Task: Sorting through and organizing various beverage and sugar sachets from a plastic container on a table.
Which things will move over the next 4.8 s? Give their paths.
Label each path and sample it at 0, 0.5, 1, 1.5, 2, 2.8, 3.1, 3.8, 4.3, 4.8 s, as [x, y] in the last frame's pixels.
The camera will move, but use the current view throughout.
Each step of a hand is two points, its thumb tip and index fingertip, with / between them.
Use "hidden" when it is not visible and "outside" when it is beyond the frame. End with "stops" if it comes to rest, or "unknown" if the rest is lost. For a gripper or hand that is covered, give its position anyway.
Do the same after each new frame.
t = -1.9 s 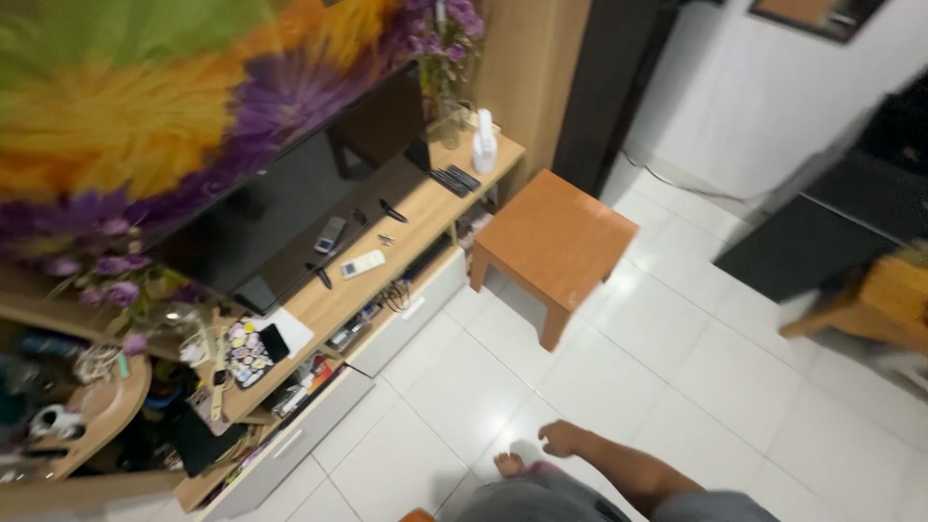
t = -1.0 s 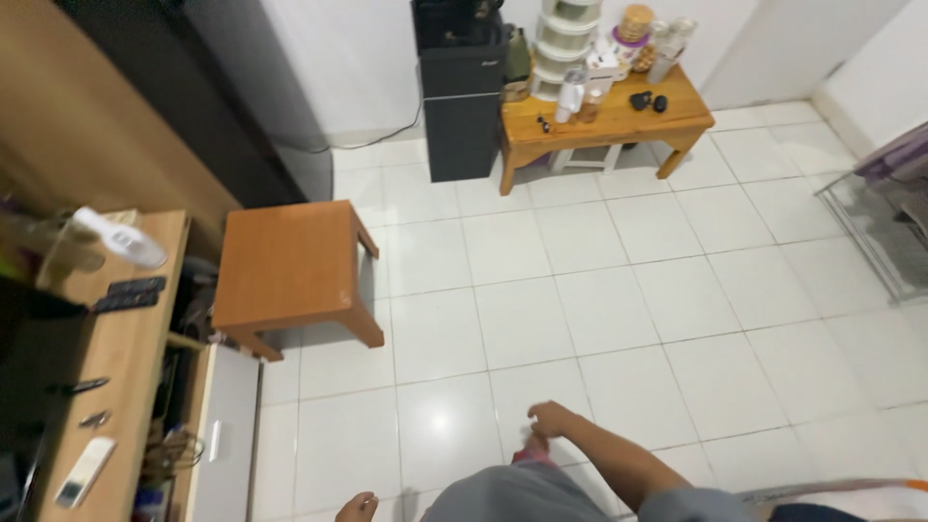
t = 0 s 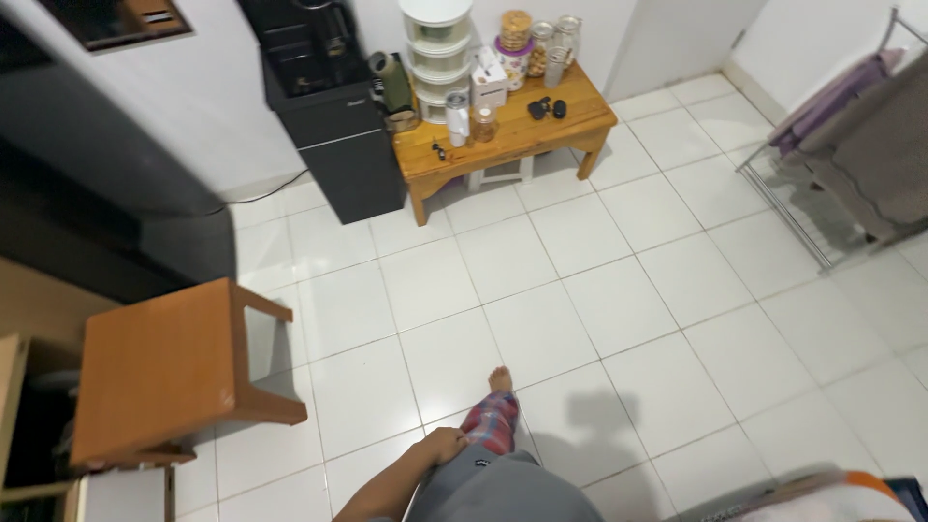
left hand: [472, 439]/[467, 440] [507, 378]/[502, 380] [511, 339]/[503, 341] [529, 321]/[522, 325] [559, 293]/[554, 299] [702, 257]/[692, 263] [693, 267]/[681, 275] [685, 235]/[677, 243] [635, 214]/[627, 222] [661, 211]/[655, 223]

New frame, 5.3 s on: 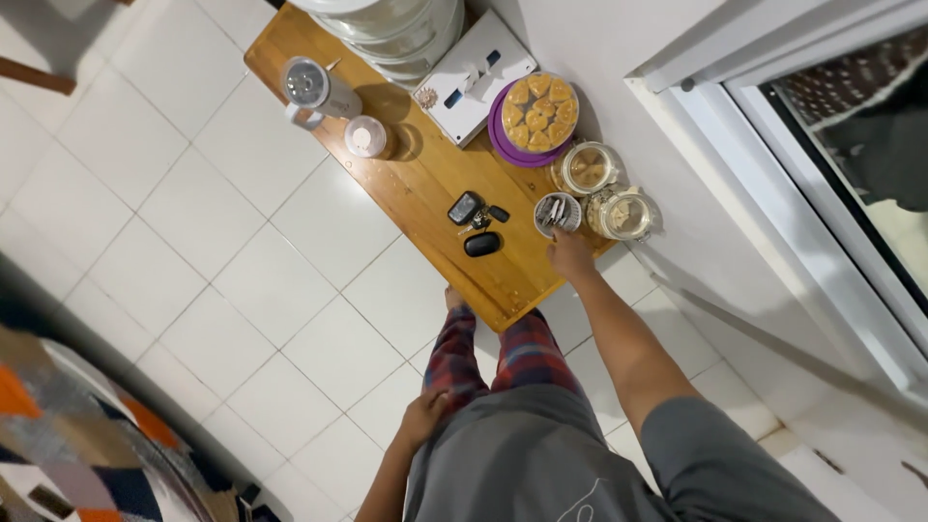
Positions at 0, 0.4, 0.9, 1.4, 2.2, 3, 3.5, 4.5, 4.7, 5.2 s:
white perforated plastic cup: [557, 216] [557, 216] [557, 216] [557, 216] [557, 216] [490, 235] [412, 286] [406, 306] [384, 303] [344, 301]
spoon with wooden handle: hidden [559, 213] [581, 236] [500, 278] [407, 368] [409, 357] [335, 370] [197, 498] [202, 483] [231, 444]
bunch of sugar and beverage sachets: [555, 215] [555, 215] [555, 215] [555, 215] [555, 215] [497, 237] [453, 296] [457, 315] [458, 319] [425, 292]
left hand: [445, 396]/[447, 391] [446, 396]/[447, 392] [445, 367]/[446, 362] [453, 310]/[456, 287] [394, 345]/[409, 346] [402, 328]/[419, 325] [299, 352]/[332, 326] outside/[207, 400] [177, 497]/[200, 387] [171, 434]/[224, 392]
right hand: [549, 247]/[552, 228] [555, 225]/[557, 221] [604, 243]/[600, 238] [557, 292]/[549, 283] [527, 251]/[529, 237] [503, 241]/[495, 233] [398, 358]/[384, 328] [369, 376]/[324, 369] [352, 379]/[310, 370] [302, 428]/[314, 364]

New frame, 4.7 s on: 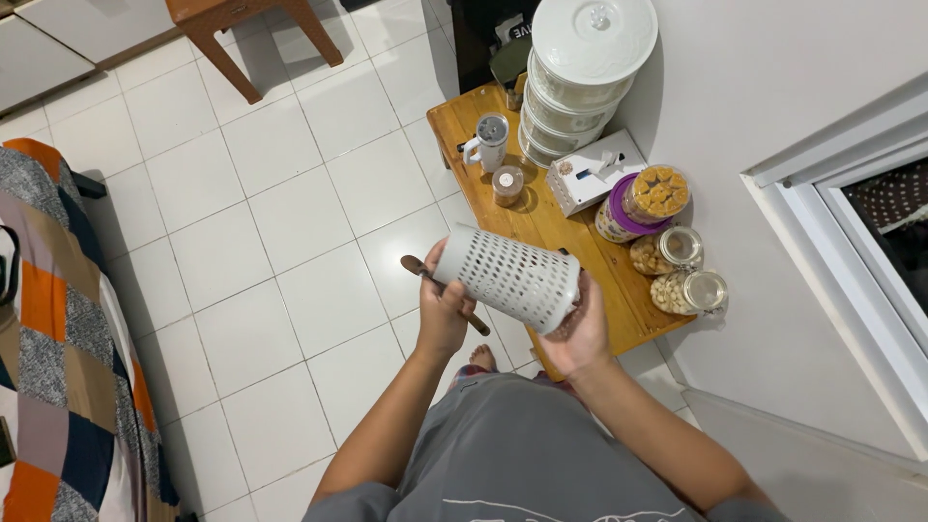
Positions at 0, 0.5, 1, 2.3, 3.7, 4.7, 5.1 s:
white perforated plastic cup: [510, 278] [481, 262] [469, 267] [478, 267] [516, 286] [487, 261] [502, 268]
spoon with wooden handle: [447, 296] [445, 292] [441, 294] [453, 295] [468, 306] [467, 297] [461, 275]
bunch of sugar and beverage sachets: [567, 313] [550, 281] [533, 287] [565, 296] hidden [566, 298] [528, 332]
left hand: [463, 284]/[457, 240] [424, 261]/[451, 258] [414, 259]/[446, 252] [421, 252]/[464, 242] [465, 284]/[463, 258] [433, 256]/[465, 249] [451, 251]/[497, 248]
right hand: [583, 270]/[550, 256] [541, 285]/[550, 255] [522, 293]/[528, 268] [587, 297]/[566, 274] [528, 314]/[533, 286] [572, 308]/[572, 278] [542, 350]/[516, 293]

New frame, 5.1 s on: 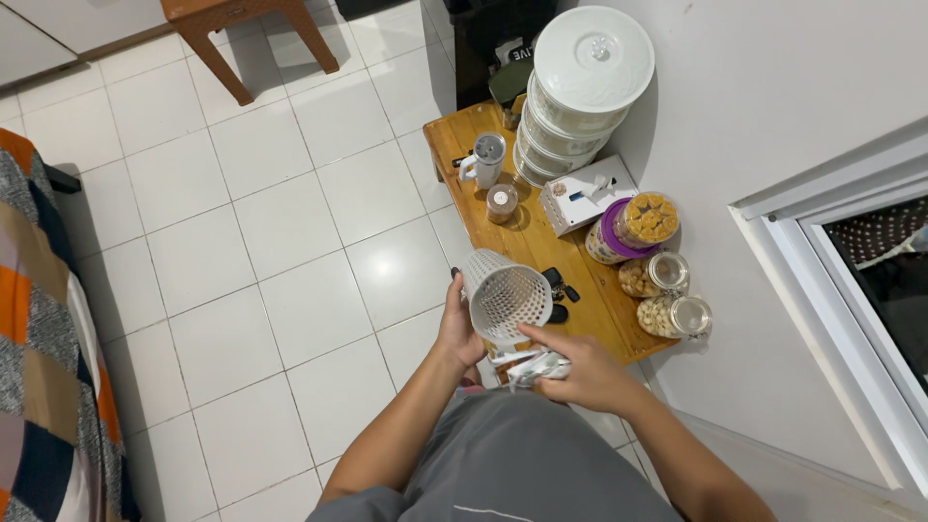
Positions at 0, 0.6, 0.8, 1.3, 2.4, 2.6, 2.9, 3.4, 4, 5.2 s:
white perforated plastic cup: [506, 297] [541, 302] [547, 308] [540, 318] [622, 266] [627, 279] [621, 284] stops
spoon with wooden handle: [463, 299] [469, 321] [495, 311] [529, 321] hidden hidden hidden hidden hidden hidden
bunch of sugar and beverage sachets: [529, 365] [549, 352] [552, 353] [541, 361] [602, 290] [605, 302] [610, 309] [597, 332] [580, 328] [569, 313]
left hand: [456, 274]/[500, 274] [475, 317]/[475, 292] [497, 321]/[506, 290] [516, 338]/[529, 318] [494, 419]/[492, 410] [503, 412]/[499, 401] [502, 408]/[498, 397] [558, 319]/[572, 320] [576, 326]/[584, 299] [565, 310]/[567, 290]
right hand: [543, 385]/[521, 325] [556, 366]/[544, 334] [558, 364]/[550, 334] [545, 371]/[540, 344] [598, 293]/[607, 284] [602, 304]/[612, 295] [606, 312]/[619, 293] [609, 334]/[608, 309] [588, 324]/[606, 286] [657, 341]/[658, 313]

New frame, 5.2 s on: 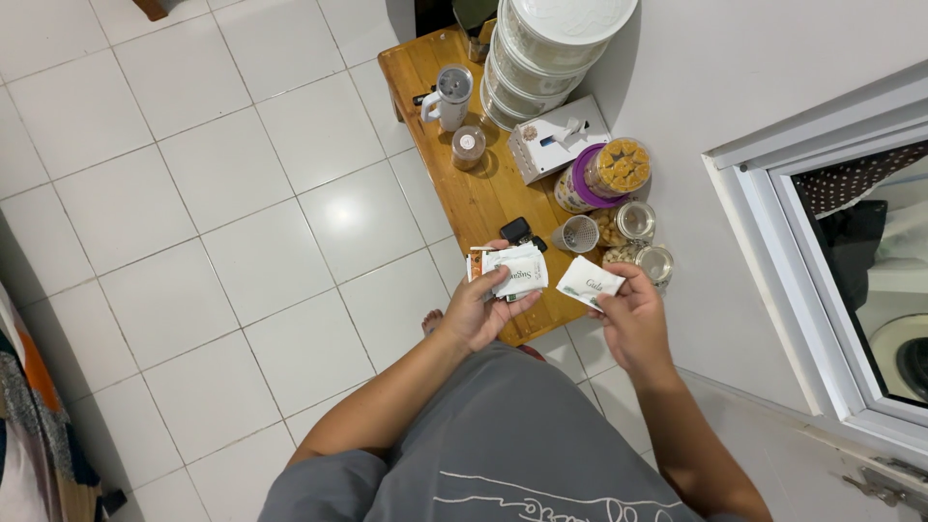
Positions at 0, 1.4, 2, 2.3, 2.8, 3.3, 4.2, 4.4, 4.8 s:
bunch of sugar and beverage sachets: [509, 271] [529, 294] [512, 278] [522, 282] [509, 274] [517, 279] [523, 269] [522, 279] [520, 299]
left hand: [504, 268]/[508, 244] [525, 282]/[533, 268] [511, 277]/[517, 254] [521, 285]/[517, 254] [512, 279]/[506, 248] [514, 280]/[508, 251] [521, 277]/[531, 243] [516, 290]/[530, 257] [505, 296]/[530, 272]
right hand: [600, 297]/[602, 268] [560, 306]/[556, 292] [590, 295]/[584, 263] [560, 295]/[559, 279] [597, 276]/[607, 253] [557, 295]/[568, 288] [565, 297]/[558, 297] [567, 303]/[559, 302] [558, 323]/[555, 325]

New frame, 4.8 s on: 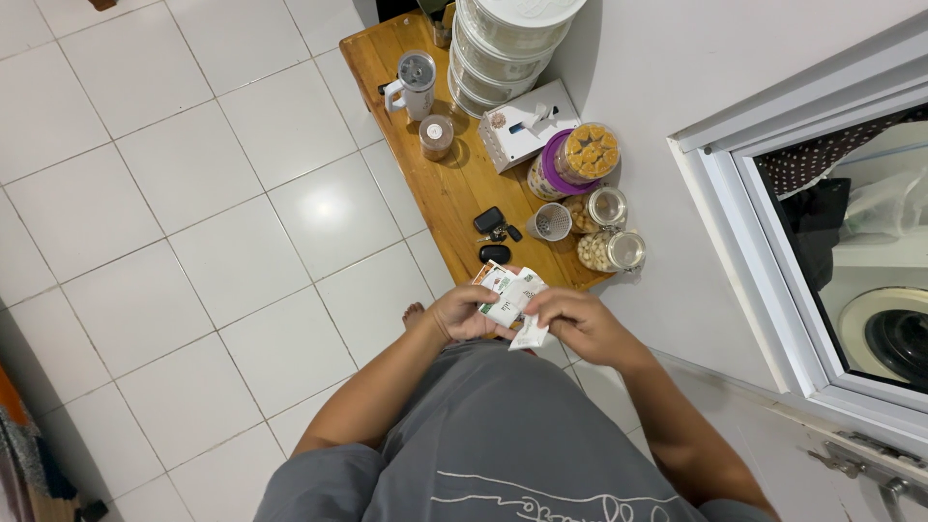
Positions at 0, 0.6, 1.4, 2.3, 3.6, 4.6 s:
left hand: [495, 295]/[520, 271] [502, 291]/[527, 271] [510, 295]/[529, 289] [503, 274]/[517, 257] [506, 285]/[509, 256] [505, 278]/[501, 252]
right hand: [549, 320]/[546, 323] [569, 308]/[577, 290] [534, 333]/[504, 282] [555, 304]/[554, 297] [543, 350]/[543, 340] [527, 302]/[525, 294]

